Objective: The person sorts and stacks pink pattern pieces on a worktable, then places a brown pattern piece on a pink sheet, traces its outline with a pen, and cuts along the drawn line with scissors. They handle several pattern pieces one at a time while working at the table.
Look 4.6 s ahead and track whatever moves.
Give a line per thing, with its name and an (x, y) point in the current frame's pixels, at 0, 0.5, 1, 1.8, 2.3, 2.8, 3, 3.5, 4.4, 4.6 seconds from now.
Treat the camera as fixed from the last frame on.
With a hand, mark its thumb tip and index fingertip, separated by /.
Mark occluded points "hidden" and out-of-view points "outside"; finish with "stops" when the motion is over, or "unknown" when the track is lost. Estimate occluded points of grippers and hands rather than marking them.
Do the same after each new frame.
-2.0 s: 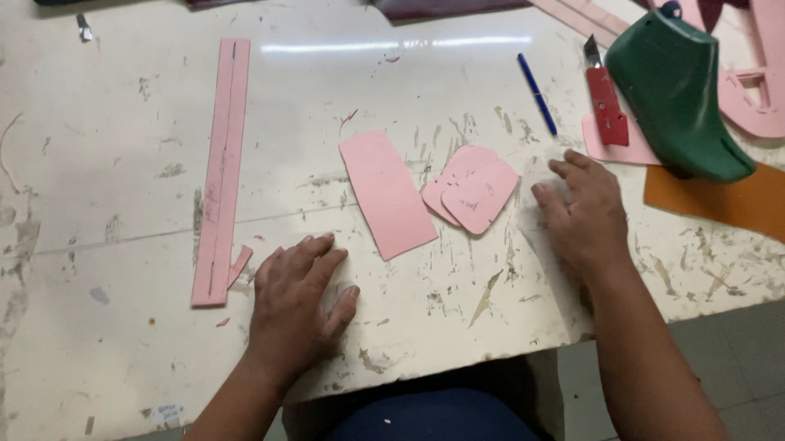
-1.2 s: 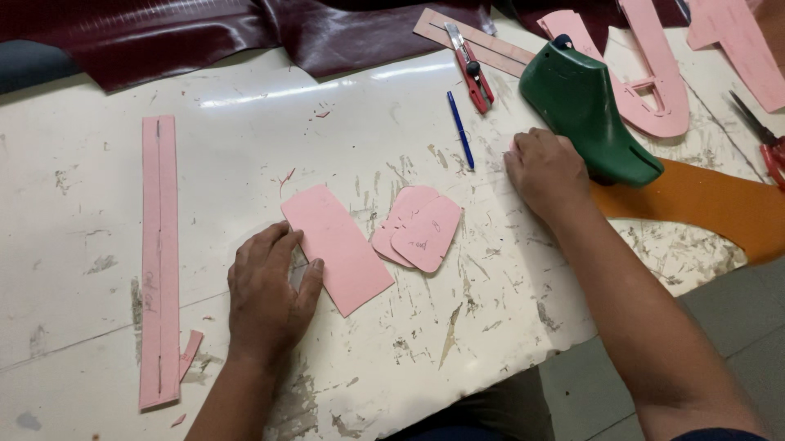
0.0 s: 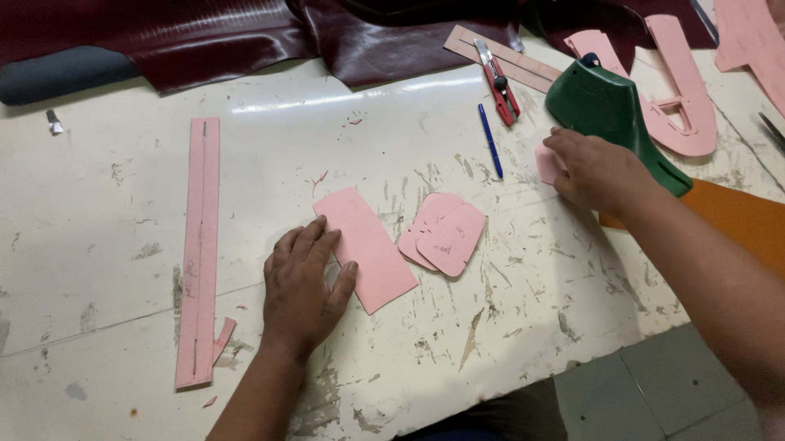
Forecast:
green shoe last: (606, 118) (606, 118) (606, 118) (606, 118) (606, 118) (619, 116) (722, 98) (779, 146) hidden hidden
long pink tongue-shaped piece: (548, 164) (548, 164) (548, 164) (548, 164) (548, 164) (548, 164) (548, 164) (548, 164) (609, 190) (533, 214)
left hand: (351, 268)/(333, 233) (358, 274)/(344, 234) (355, 275)/(339, 234) (354, 274)/(335, 235) (354, 274)/(336, 236) (353, 271)/(335, 236) (352, 271)/(333, 236) (351, 272)/(335, 236) (325, 264)/(321, 226) (352, 251)/(334, 210)
right hand: (557, 178)/(549, 141) (538, 215)/(542, 179) (540, 230)/(560, 185) (576, 193)/(553, 180) (633, 174)/(636, 176) (608, 168)/(682, 126) (669, 147)/(774, 133) (724, 169)/outside (628, 159)/(649, 153) (598, 186)/(595, 193)

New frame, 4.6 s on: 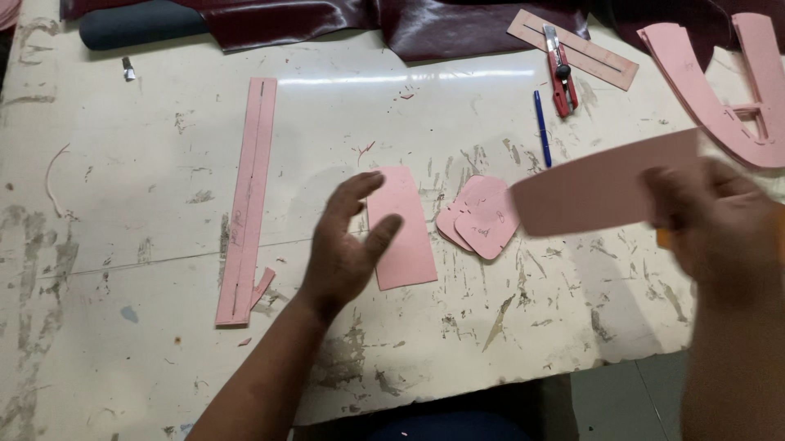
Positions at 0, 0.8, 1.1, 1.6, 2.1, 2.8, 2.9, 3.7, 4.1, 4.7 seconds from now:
long pink tongue-shaped piece: hidden (405, 161) (396, 157) (400, 157) (398, 158) (406, 159) (405, 158) (389, 161) (394, 163) (431, 171)
wide notched pink pad template: hidden (444, 199) (444, 199) (444, 199) (444, 199) (444, 199) (448, 192) (437, 203) (423, 259) (484, 357)
small pink pad template: (489, 220) (569, 226) (596, 231) stops
small pink pad template: hidden (504, 225) (489, 215) (589, 225) stops
small pink pad template: hidden hidden hidden (480, 220) (498, 254) (515, 243) (515, 244) (517, 253) stops
left hand: (395, 221)/(381, 180) (399, 191)/(396, 169) (389, 187)/(388, 163) (392, 189)/(393, 164) (391, 188)/(391, 162) (399, 190)/(405, 161) (399, 193)/(404, 167) (392, 186)/(396, 157) (396, 195)/(373, 151) (406, 205)/(401, 170)
right hand: (658, 185)/(653, 193) (534, 261)/(574, 210) (459, 268)/(478, 210) (541, 247)/(548, 224) (496, 300)/(502, 276) (482, 258)/(499, 208) (466, 271)/(491, 192) (464, 250)/(482, 191) (455, 342)/(457, 252) (520, 415)/(496, 371)

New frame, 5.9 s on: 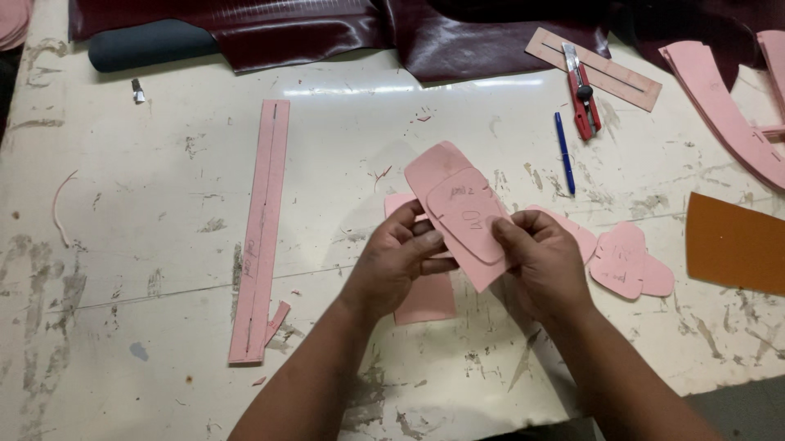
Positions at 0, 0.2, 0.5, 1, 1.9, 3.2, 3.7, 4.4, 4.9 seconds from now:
long pink tongue-shaped piece: (459, 213) (426, 192) (425, 187) (431, 190) (429, 192) (467, 218) (470, 222) (467, 227) (467, 218)
wide notched pink pad template: (467, 216) (433, 202) (430, 202) (435, 213) (431, 213) (465, 239) stops
left hand: (434, 231)/(444, 206) (413, 211)/(418, 188) (409, 207)/(410, 168) (414, 226)/(408, 176) (413, 222)/(409, 171) (444, 250)/(442, 212) (439, 256)/(442, 238) (454, 284)/(454, 249) (462, 301)/(475, 272)
right hand: (506, 219)/(508, 221) (467, 208)/(462, 218) (447, 210)/(442, 218) (442, 231)/(451, 224) (455, 216)/(450, 215) (473, 209)/(489, 174) (476, 217)/(502, 183) (501, 215)/(496, 210) (503, 210)/(514, 199)

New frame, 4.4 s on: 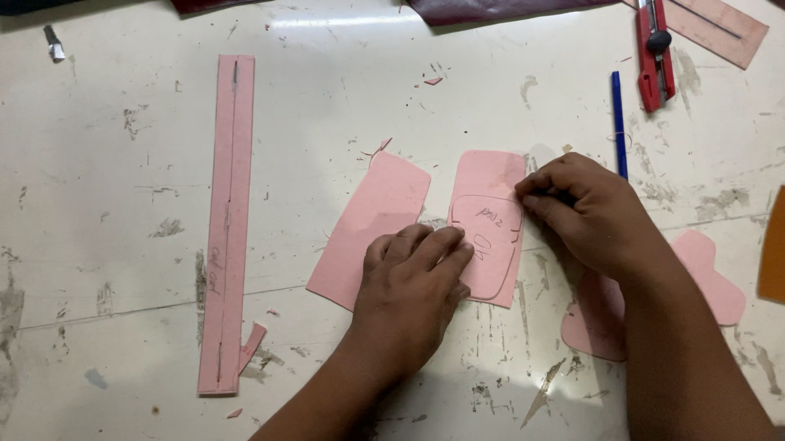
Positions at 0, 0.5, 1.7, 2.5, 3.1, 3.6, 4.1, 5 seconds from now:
blue pen: (619, 126) (619, 126) (463, 195) (467, 185) (476, 175) (479, 177) (491, 186) (480, 163)
left hand: (463, 290)/(465, 248) (473, 309)/(490, 276) (505, 329)/(499, 307) (506, 316)/(496, 293) (504, 317)/(488, 299) (505, 319)/(489, 301) (502, 314)/(491, 301) (503, 313)/(495, 307)
right hand: (526, 201)/(521, 194) (530, 196)/(544, 180) (464, 240)/(463, 228) (462, 226)/(456, 210) (466, 218)/(460, 203) (470, 219)/(465, 204) (475, 217)/(468, 203) (471, 205)/(464, 192)

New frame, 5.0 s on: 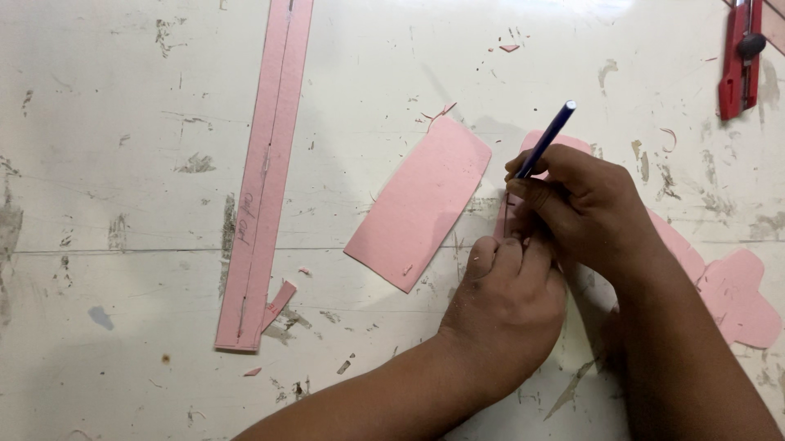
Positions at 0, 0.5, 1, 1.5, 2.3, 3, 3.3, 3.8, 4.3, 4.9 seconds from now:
blue pen: (542, 145) (557, 134) (605, 135) (648, 157) (652, 203) (648, 210) (651, 213) (653, 217) (648, 220) (645, 219)
left hand: (540, 304)/(531, 297) (535, 298)/(542, 272) (519, 294)/(537, 248) (517, 288)/(544, 231) (512, 287)/(543, 231) (511, 284)/(543, 233) (508, 282)/(542, 232) (505, 284)/(539, 232) (508, 284)/(541, 236) (501, 274)/(543, 237)
right hand: (521, 188)/(515, 174) (532, 168)/(525, 158) (564, 171)/(561, 161) (595, 186)/(592, 173) (597, 222)/(593, 205) (590, 225)/(586, 208) (592, 225)/(590, 210) (593, 230)/(592, 215) (588, 236)/(584, 220) (590, 241)/(590, 218)

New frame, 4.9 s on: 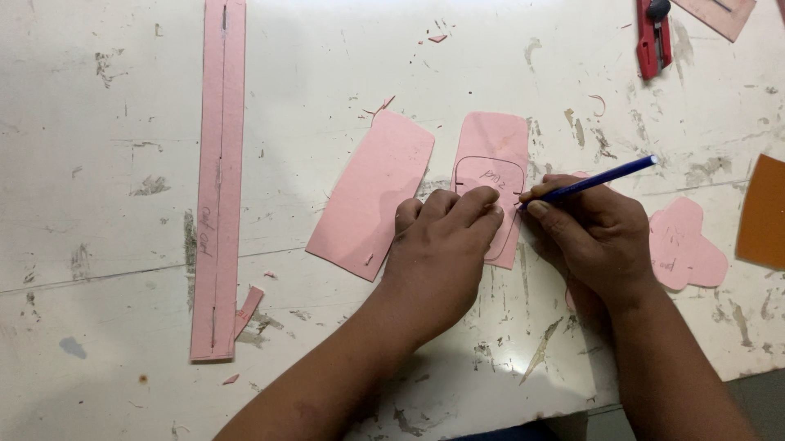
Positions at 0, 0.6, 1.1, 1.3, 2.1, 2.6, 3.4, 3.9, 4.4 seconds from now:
blue pen: (587, 183) (593, 206) (587, 242) (578, 259) (526, 280) (590, 204) (487, 196) (581, 127) (494, 156)
left hand: (462, 253)/(496, 213) (474, 239)/(497, 213) (477, 240)/(498, 216) (475, 241)/(498, 216) (474, 236)/(495, 221) (492, 291)/(488, 229) (485, 322)/(488, 280) (496, 278)/(490, 231) (434, 200)/(444, 155)
right hand: (542, 210)/(540, 190) (537, 219)/(535, 196) (530, 243)/(532, 229) (524, 260)/(526, 244) (482, 275)/(482, 254) (533, 221)/(541, 197) (471, 233)/(472, 215) (562, 154)/(548, 148) (483, 215)/(505, 149)

